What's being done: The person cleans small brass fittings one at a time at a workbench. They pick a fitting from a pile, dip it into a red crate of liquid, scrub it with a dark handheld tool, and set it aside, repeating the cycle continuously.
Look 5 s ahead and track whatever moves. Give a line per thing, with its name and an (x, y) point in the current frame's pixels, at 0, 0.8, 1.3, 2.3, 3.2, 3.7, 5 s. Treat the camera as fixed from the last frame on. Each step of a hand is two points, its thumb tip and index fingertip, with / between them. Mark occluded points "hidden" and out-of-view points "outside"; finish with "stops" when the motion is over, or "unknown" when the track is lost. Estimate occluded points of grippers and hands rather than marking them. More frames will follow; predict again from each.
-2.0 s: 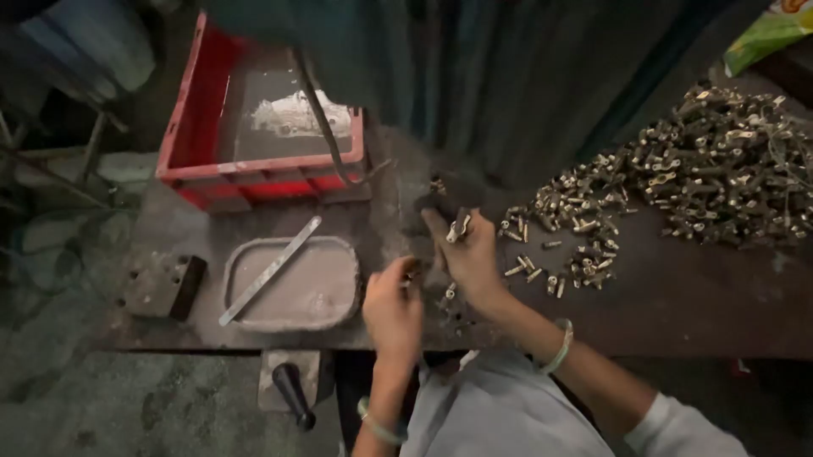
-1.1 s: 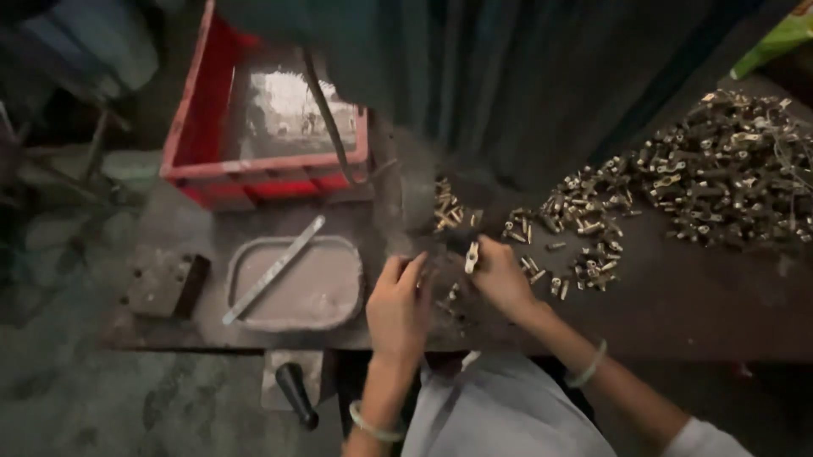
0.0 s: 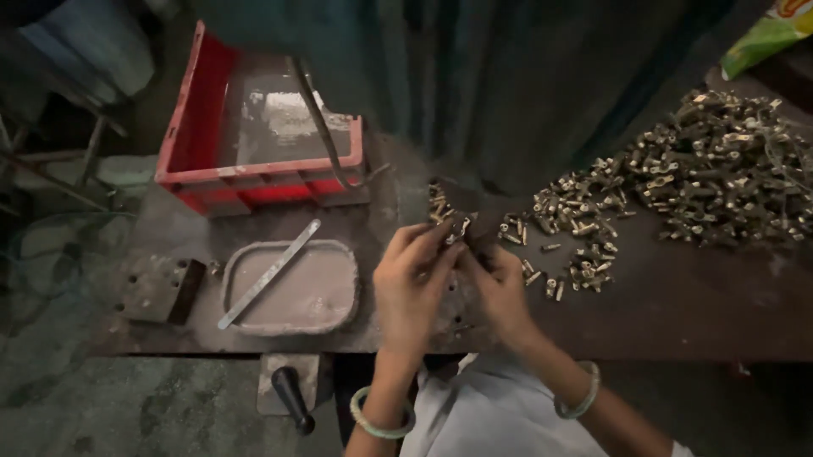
dark handheld tool: (476, 239) (486, 240) (487, 232) (483, 233) (480, 225) (478, 213) (484, 228)
small brass fitting: (215, 268) (194, 259) hidden hidden hidden hidden hidden
small brass fitting: hidden hidden hidden hidden hidden (530, 324) (454, 309)
left hand: (456, 252)/(448, 220) (208, 267)/(200, 248) (266, 211)/(252, 218) (249, 116)/(225, 104) (547, 295)/(538, 285) (522, 339)/(512, 309) (427, 341)/(421, 319)

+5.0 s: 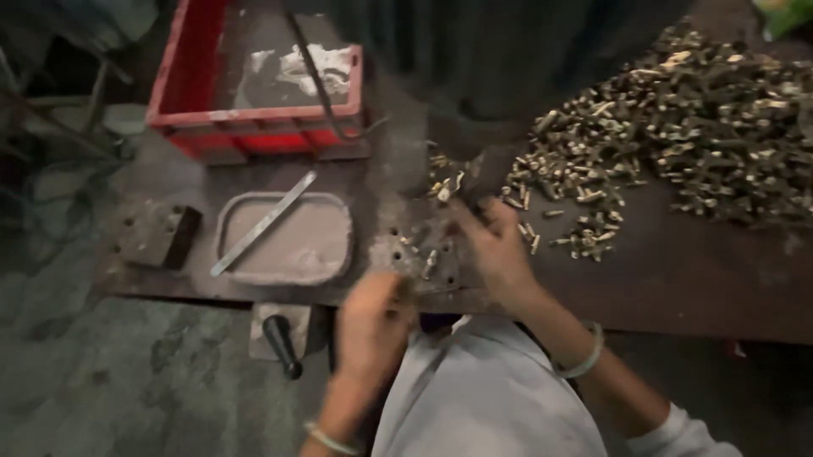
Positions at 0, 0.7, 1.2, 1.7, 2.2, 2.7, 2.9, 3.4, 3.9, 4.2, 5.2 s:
dark handheld tool: (471, 193) (471, 195) (468, 197) (468, 198) (469, 198) (470, 199) (468, 198) (455, 265) (452, 260) (469, 209) (475, 194)
small brass fitting: (448, 188) (446, 197) (445, 198) (446, 200) (446, 198) (445, 201) (445, 201) (351, 134) (222, 42) hidden hidden
small brass fitting: (431, 261) (431, 261) (431, 261) (431, 261) (431, 261) (431, 261) (431, 261) (433, 236) (435, 213) (437, 199) (458, 195)
small brass pin: hidden (323, 263) (409, 292) (423, 282) hidden hidden hidden hidden hidden hidden hidden
left hand: (406, 303)/(401, 281) (314, 260)/(318, 250) (407, 305)/(400, 295) (426, 295)/(417, 283) (413, 257)/(407, 237) (404, 267)/(392, 244) (413, 235)/(394, 192) (439, 273)/(433, 253) (388, 256)/(385, 237) (441, 226)/(437, 199) (504, 248)/(505, 235)
right hand: (455, 207)/(450, 208) (450, 218)/(444, 220) (449, 215)/(442, 208) (450, 216)/(444, 211) (449, 216)/(443, 214) (453, 216)/(445, 213) (458, 218)/(448, 210) (456, 274)/(450, 266) (463, 283)/(463, 277) (452, 231)/(443, 219) (457, 212)/(452, 210)

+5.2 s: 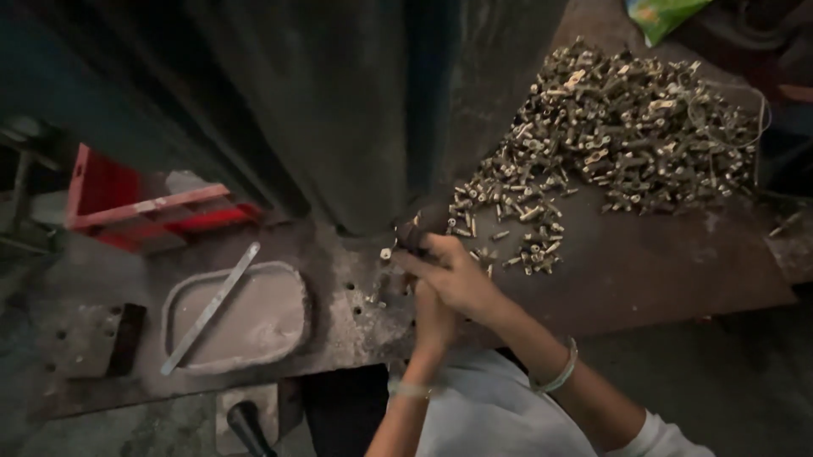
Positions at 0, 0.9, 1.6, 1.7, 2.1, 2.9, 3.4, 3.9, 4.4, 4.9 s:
dark handheld tool: (413, 236) (404, 244) (414, 240) (415, 243) (405, 245) (406, 248) (410, 248) (397, 286) (389, 302) (409, 252)
small brass fitting: (387, 251) (379, 264) (364, 266) (364, 268) (351, 270) (363, 265) (364, 261) (369, 294) (208, 275) hidden
small brass pin: hidden hidden (279, 347) (272, 344) (365, 346) hidden hidden hidden hidden hidden
left hand: (455, 278)/(454, 265) (492, 342)/(492, 333) (274, 345)/(273, 335) (270, 344)/(268, 334) (361, 361)/(354, 354) (368, 314)/(361, 290) (351, 316)/(334, 291) (348, 318)/(356, 287) (255, 300)/(241, 277) (382, 270)/(367, 244)
right hand: (399, 257)/(394, 255) (387, 272)/(377, 269) (400, 264)/(392, 260) (400, 267)/(395, 268) (389, 262)/(385, 263) (392, 265)/(384, 262) (399, 265)/(390, 257) (397, 306)/(390, 298) (415, 332)/(413, 324) (397, 274)/(387, 260)

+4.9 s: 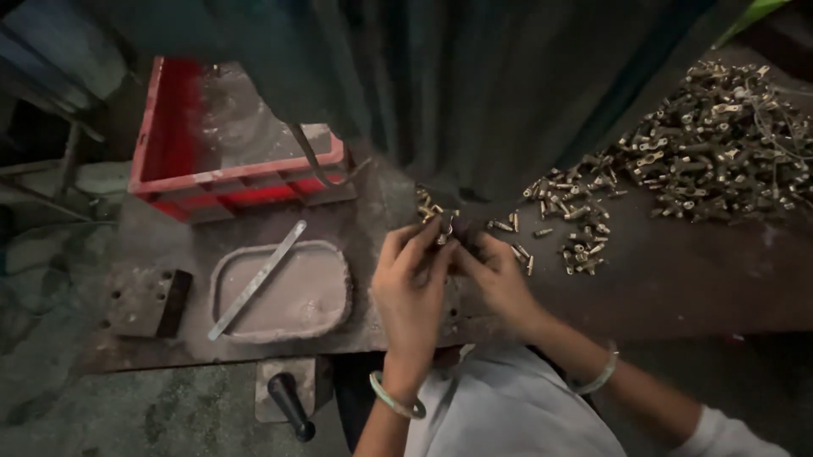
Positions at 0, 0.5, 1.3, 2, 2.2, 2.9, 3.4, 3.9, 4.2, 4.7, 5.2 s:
dark handheld tool: (466, 234) (469, 231) (471, 210) (470, 209) (465, 209) (471, 227) (473, 226) (468, 227) (469, 226) (471, 233) (472, 236)
small brass fitting: hidden hidden (497, 316) (421, 271) (431, 298) stops
small brass pin: hidden hidden hidden hidden hidden hidden (336, 306) (420, 323) hidden hidden hidden
left hand: (449, 247)/(436, 220) (536, 284)/(535, 261) (484, 310)/(492, 296) (441, 301)/(434, 275) (494, 275)/(494, 263) (317, 317)/(317, 303) (327, 317)/(328, 308) (418, 342)/(410, 333) (415, 317)/(404, 314) (418, 283)/(411, 271) (412, 293)/(395, 268)
right hand: (453, 254)/(442, 240) (456, 247)/(448, 236) (460, 234)/(444, 224) (462, 236)/(446, 225) (457, 237)/(449, 232) (458, 245)/(447, 242) stops

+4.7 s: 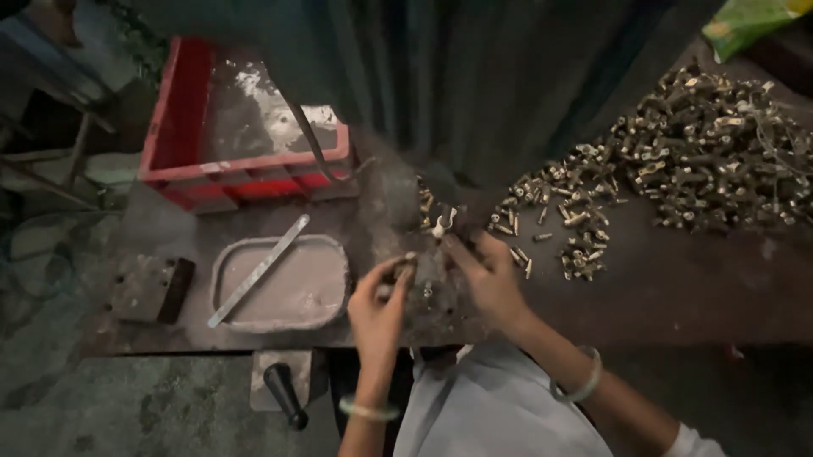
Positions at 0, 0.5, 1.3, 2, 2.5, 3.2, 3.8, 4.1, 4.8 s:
dark handheld tool: (465, 227) (465, 230) (468, 342) (467, 230) (460, 219) (465, 210) (467, 210) (470, 226) (465, 223)
small brass fitting: (427, 292) (427, 292) (427, 292) (445, 229) (436, 219) (443, 218) (443, 216) (447, 223) (443, 224)
left hand: (410, 275)/(404, 263) (404, 284)/(388, 258) (411, 374)/(418, 359) (449, 240)/(426, 209) (511, 271)/(513, 251) (466, 300)/(478, 296) (514, 300)/(514, 293) (409, 332)/(413, 318) (320, 307)/(319, 295)
right hand: (449, 242)/(442, 237) (452, 240)/(443, 239) (473, 369)/(471, 355) (454, 246)/(444, 224) (442, 239)/(439, 238) (459, 230)/(444, 215) (449, 237)/(437, 231) (451, 238)/(443, 235) (451, 238)/(442, 238)

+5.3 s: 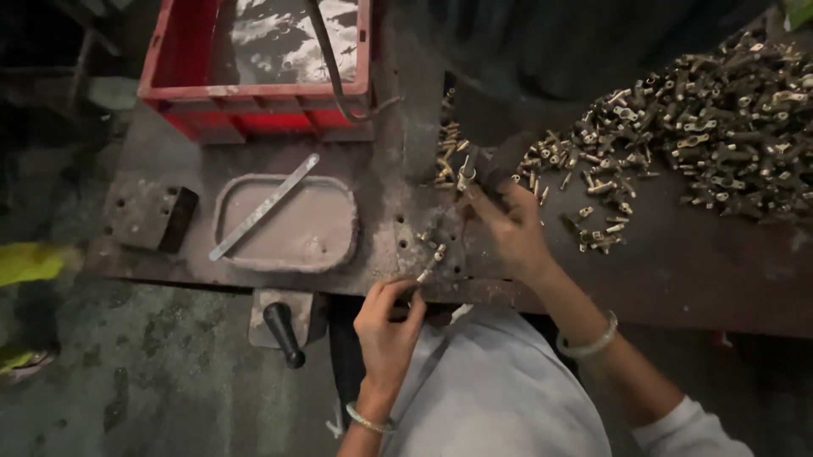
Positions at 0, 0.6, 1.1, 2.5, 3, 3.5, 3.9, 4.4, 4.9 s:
dark handheld tool: (490, 173) (495, 186) (493, 188) (442, 244) (498, 195) (499, 189) (488, 180) (499, 167) (494, 165)
small brass fitting: (438, 254) (438, 254) (438, 254) hidden (483, 185) (478, 178) (466, 170) (476, 176) (472, 175)
small brass fitting: hidden hidden hidden hidden hidden hidden hidden (523, 284) (443, 234)
left hand: (420, 291)/(413, 282) (436, 240)/(427, 229) (428, 251)/(425, 238) (341, 208)/(336, 184) (474, 206)/(468, 176) (455, 194)/(451, 167) (586, 226)/(577, 212) (519, 285)/(528, 278) (456, 271)/(461, 241)
right hand: (472, 193)/(464, 191) (474, 197)/(464, 201) (473, 203)/(466, 193) (463, 284)/(457, 270) (483, 208)/(476, 195) (488, 200)/(480, 188) (468, 193)/(461, 189) (489, 190)/(476, 184) (488, 188)/(469, 174)

